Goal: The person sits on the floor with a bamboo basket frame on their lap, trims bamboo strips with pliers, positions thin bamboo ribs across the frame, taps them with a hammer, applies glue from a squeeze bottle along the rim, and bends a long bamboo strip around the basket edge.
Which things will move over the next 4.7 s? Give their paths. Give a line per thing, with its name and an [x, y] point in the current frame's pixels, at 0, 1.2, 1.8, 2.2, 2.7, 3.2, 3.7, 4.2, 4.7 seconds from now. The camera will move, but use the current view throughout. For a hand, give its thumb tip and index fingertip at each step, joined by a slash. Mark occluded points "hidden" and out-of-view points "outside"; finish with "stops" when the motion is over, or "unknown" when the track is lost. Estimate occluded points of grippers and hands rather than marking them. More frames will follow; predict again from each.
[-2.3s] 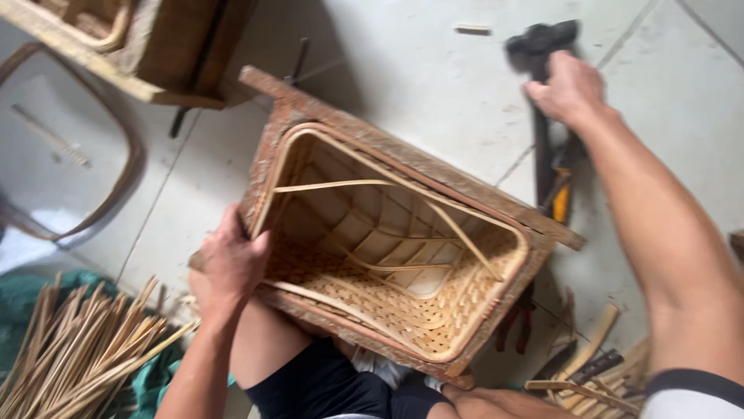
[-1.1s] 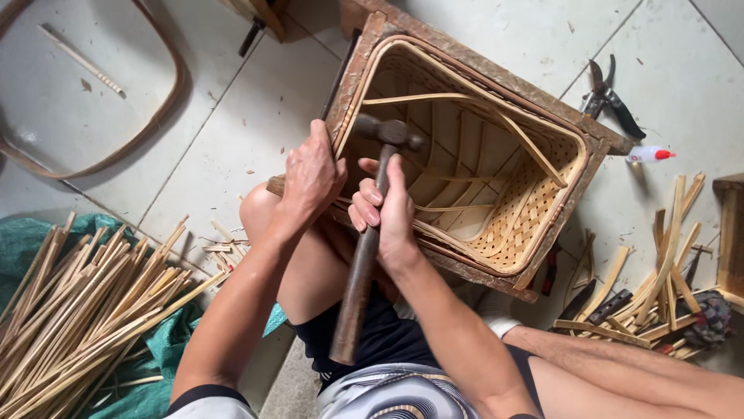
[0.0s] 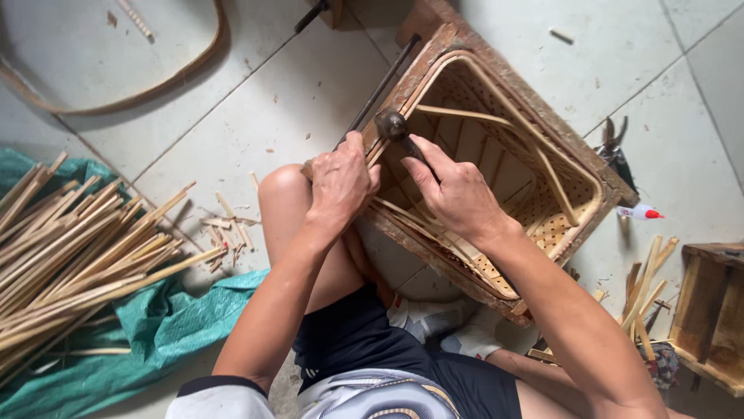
woven bamboo basket in wooden frame: [488, 175] [398, 172] [410, 175] [439, 179] [427, 173] [427, 176] [428, 175] [399, 171] [431, 179]
ball-peen hammer: [428, 163] [586, 319] [568, 300] [570, 291] stops
red-handled pliers: [538, 293] [538, 293] [538, 293] [526, 295] [609, 281] [591, 246] [604, 246] [589, 280] [540, 305]
left hand: [376, 164]/[354, 151] [529, 190]/[524, 145] [531, 162]/[563, 146] [570, 160]/[576, 146] [558, 166]/[573, 151] [560, 168]/[562, 160] [565, 173]/[566, 162] [529, 191]/[516, 146] [379, 140]/[385, 114]
right hand: [414, 159]/[413, 132] [560, 296]/[574, 290] [542, 297]/[567, 288] [504, 299]/[537, 292] [580, 304]/[555, 282] [554, 258]/[536, 242] [565, 265]/[551, 254] [541, 288]/[527, 289] [513, 310]/[514, 316]

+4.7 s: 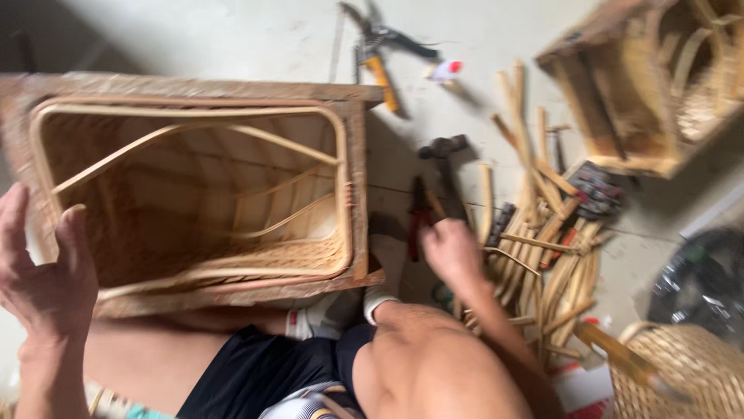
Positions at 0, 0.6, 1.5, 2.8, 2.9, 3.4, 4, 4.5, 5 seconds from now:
woven bamboo basket in wooden frame: [195, 198] [226, 178] [231, 175] [233, 168] [228, 172] [240, 178] [225, 163] [204, 167] [215, 159]
ball-peen hammer: [451, 192] [451, 192] [451, 192] [451, 192] [451, 192] [451, 192] [451, 192] [451, 192] [466, 182]
pale bent bamboo strip: hidden [555, 112] [156, 149] [215, 153] [225, 153] [233, 158] [227, 131] [217, 136] [215, 131]
left hand: [73, 218]/[31, 198] [92, 238]/[51, 226] [103, 232]/[51, 220] [101, 222]/[83, 186] [95, 219]/[75, 184] [109, 240]/[45, 210] [199, 223]/[156, 201] [372, 190]/[355, 188] [374, 184]/[359, 183]
right hand: [429, 230]/[437, 233] [544, 101]/[556, 94] [87, 169]/[45, 142] [134, 184]/[118, 181] [158, 178]/[148, 175] [384, 197]/[392, 164] [368, 156]/[375, 118] [439, 211]/[450, 203] [461, 169]/[460, 166]

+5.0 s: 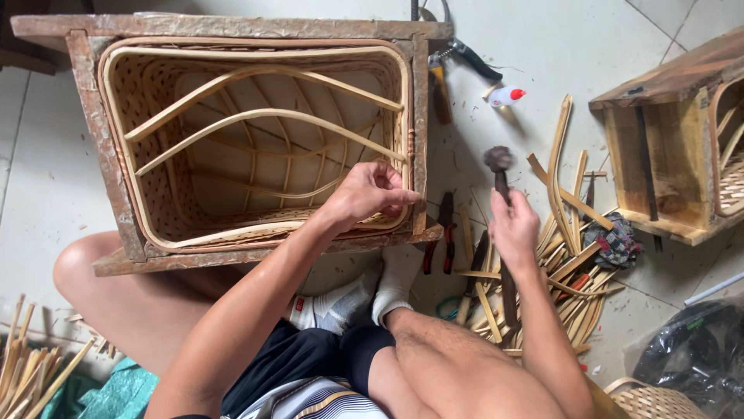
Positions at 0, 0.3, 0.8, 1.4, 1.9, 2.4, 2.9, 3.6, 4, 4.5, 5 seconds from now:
woven bamboo basket in wooden frame: [262, 140] [263, 138] [262, 140] [254, 141] [258, 141] [285, 126] [278, 129] [283, 129] [288, 130] [281, 116] [286, 130]
ball-peen hammer: [505, 215] [470, 199] [474, 246] [484, 246] [496, 207] [446, 214] stops
pale bent bamboo strip: [270, 113] [272, 112] [273, 112] [269, 111] [282, 118] [275, 103] [280, 106] [292, 110] [280, 111] [262, 102] [279, 105]
thin bent bamboo strip: hidden hidden hidden hidden hidden [569, 144] [310, 9] [223, 124] [236, 130] [251, 145] [245, 152]
left hand: [413, 197]/[398, 193] [416, 195]/[398, 194] [352, 258]/[347, 217] [334, 255]/[343, 223] [222, 179]/[207, 151] [170, 183]/[112, 166] [165, 189]/[110, 160] [156, 187]/[98, 149] [164, 195]/[98, 165] [160, 186]/[145, 156] [156, 192]/[78, 161]
right hand: [495, 199]/[493, 196] [452, 189]/[451, 175] [462, 241]/[460, 220] [468, 233]/[465, 233] [478, 188]/[485, 182] [553, 138]/[561, 143] [354, 36]/outside [159, 157]/[112, 133] [171, 158]/[136, 143] [182, 167]/[161, 160] [189, 166]/[148, 126]

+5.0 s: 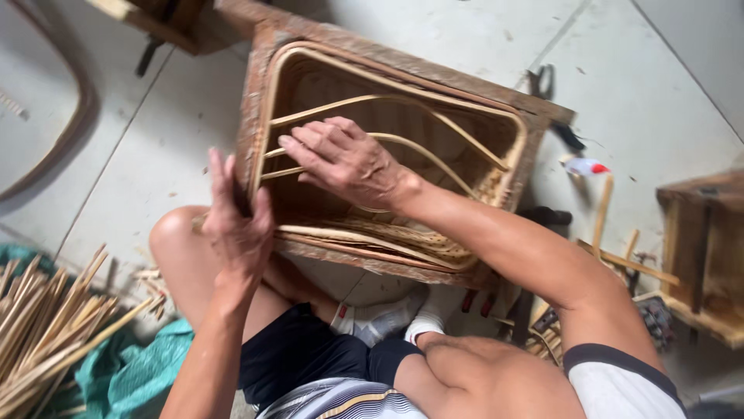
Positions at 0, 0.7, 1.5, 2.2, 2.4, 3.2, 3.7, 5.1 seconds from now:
woven bamboo basket in wooden frame: [389, 161] [368, 177] [349, 176] [365, 169] [358, 164] [363, 166] [383, 171] [385, 177]
pale bent bamboo strip: [389, 137] [386, 154] [380, 162] [382, 148] [377, 146] [375, 141] [393, 145] [385, 158]
thin bent bamboo strip: [355, 175] [381, 176] [364, 181] [373, 171] [366, 170] [370, 166] [388, 171] [383, 182]
long curved bamboo strip: [599, 233] [599, 233] [599, 233] [657, 261] [623, 285] [548, 283] stops
tan bent bamboo strip: [628, 263] [628, 263] [628, 263] [628, 263] [628, 263] [635, 292] [587, 251] [524, 205]
left hand: [262, 189]/[214, 151] [421, 120]/[409, 61] [421, 125]/[384, 81] [367, 283]/[398, 241] [361, 286]/[390, 246] [368, 280]/[393, 247] [394, 278]/[408, 255] [393, 282]/[404, 263]
right hand: [301, 175]/[285, 135] [497, 163]/[517, 135] [631, 207]/[651, 208] [647, 238]/[654, 220] [617, 254]/[614, 249] [596, 259]/[602, 260] [612, 184]/[628, 150] [511, 152]/[509, 126]

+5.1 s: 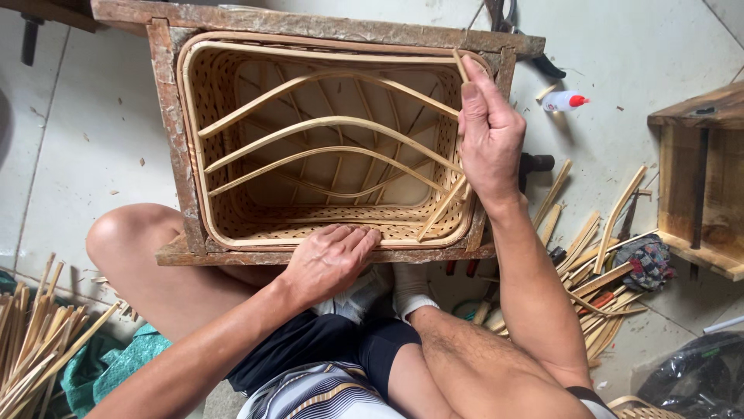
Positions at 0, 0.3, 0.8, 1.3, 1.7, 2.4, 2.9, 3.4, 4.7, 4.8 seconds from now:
woven bamboo basket in wooden frame: [335, 142] [333, 144] [327, 147] [315, 158] [318, 160] [325, 143] [343, 147] [343, 149] [324, 160] [327, 160]
pale bent bamboo strip: [335, 120] [322, 122] [348, 126] [351, 137] [343, 137] [335, 122] [340, 123] [340, 123] [333, 136] [342, 138]
thin bent bamboo strip: [335, 148] [292, 160] [341, 152] [342, 160] [332, 160] [331, 148] [338, 151] [339, 151] [328, 164] [335, 166]
tan bent bamboo strip: [474, 151] [472, 152] [481, 158] [470, 167] [438, 159] [458, 154] [481, 142] [480, 134] [462, 167] [462, 168]
bent bamboo strip: [611, 218] [611, 218] [611, 218] [611, 218] [615, 226] [700, 219] [440, 153] [432, 156] [406, 157] [405, 155]
left hand: [363, 255]/[370, 233] [398, 152]/[411, 117] [419, 71]/[368, 29] [392, 83]/[341, 45] [377, 79]/[338, 46] [334, 270]/[340, 227] [340, 266]/[346, 233] [340, 264]/[344, 234] [361, 88]/[400, 72] [362, 85]/[404, 69]
right hand: [467, 91]/[463, 61] [456, 91]/[456, 63] [461, 98]/[460, 74] [477, 135]/[492, 115] [605, 191]/[626, 186] [709, 195]/outside [445, 100]/[458, 68] [428, 110]/[441, 72] [386, 121]/[389, 90] [381, 117]/[384, 85]

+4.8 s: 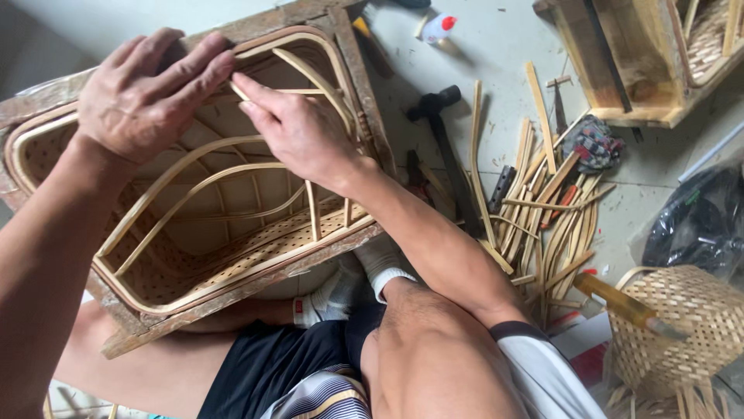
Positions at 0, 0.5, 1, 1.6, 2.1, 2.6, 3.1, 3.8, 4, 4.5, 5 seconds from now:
woven bamboo basket in wooden frame: [209, 172] [217, 168] [206, 163] [250, 144] [264, 140] [257, 139] [253, 144] [241, 153] [239, 155] [241, 149] [260, 133]
pale bent bamboo strip: [215, 145] [236, 141] [212, 139] [240, 120] [247, 121] [245, 120] [233, 127] [203, 157] [235, 128] [231, 129] [235, 120]
thin bent bamboo strip: [221, 175] [239, 169] [218, 166] [258, 144] [265, 146] [262, 146] [252, 149] [219, 183] [242, 159] [247, 154] [255, 143]
tan bent bamboo strip: [349, 122] [338, 124] [337, 115] [376, 69] [389, 61] [387, 61] [379, 67] [357, 84] [354, 83] [363, 81] [388, 50]
bent bamboo strip: [293, 134] [283, 146] [280, 134] [322, 103] [339, 101] [329, 98] [313, 96] [299, 110] [302, 118] [308, 112] [328, 92]
wide bent bamboo strip: hidden hidden [533, 145] [501, 127] [277, 124] [273, 127] [276, 134] [263, 157] [254, 144] [260, 140] [280, 133]
brownish bent bamboo strip: hidden hidden hidden [497, 102] [497, 102] [497, 102] [497, 102] [497, 102] [506, 98] [523, 91] [207, 147]
left hand: [203, 86]/[230, 51] [218, 230]/[194, 186] [242, 290]/[234, 255] [290, 271]/[276, 242] [295, 267]/[282, 241] [295, 269]/[277, 233] [180, 95]/[170, 42] [164, 103]/[179, 62] [154, 167]/[131, 124] [258, 297]/[234, 259] [255, 287]/[230, 258]
right hand: [248, 108]/[237, 75] [527, 106]/[526, 118] [523, 110]/[530, 110] [495, 50]/[489, 22] [233, 66]/[214, 25] [219, 74]/[200, 32] [210, 88]/[196, 57] [216, 140]/[208, 97] [483, 25]/[485, 22] [505, 61]/[510, 52] [209, 95]/[190, 61]

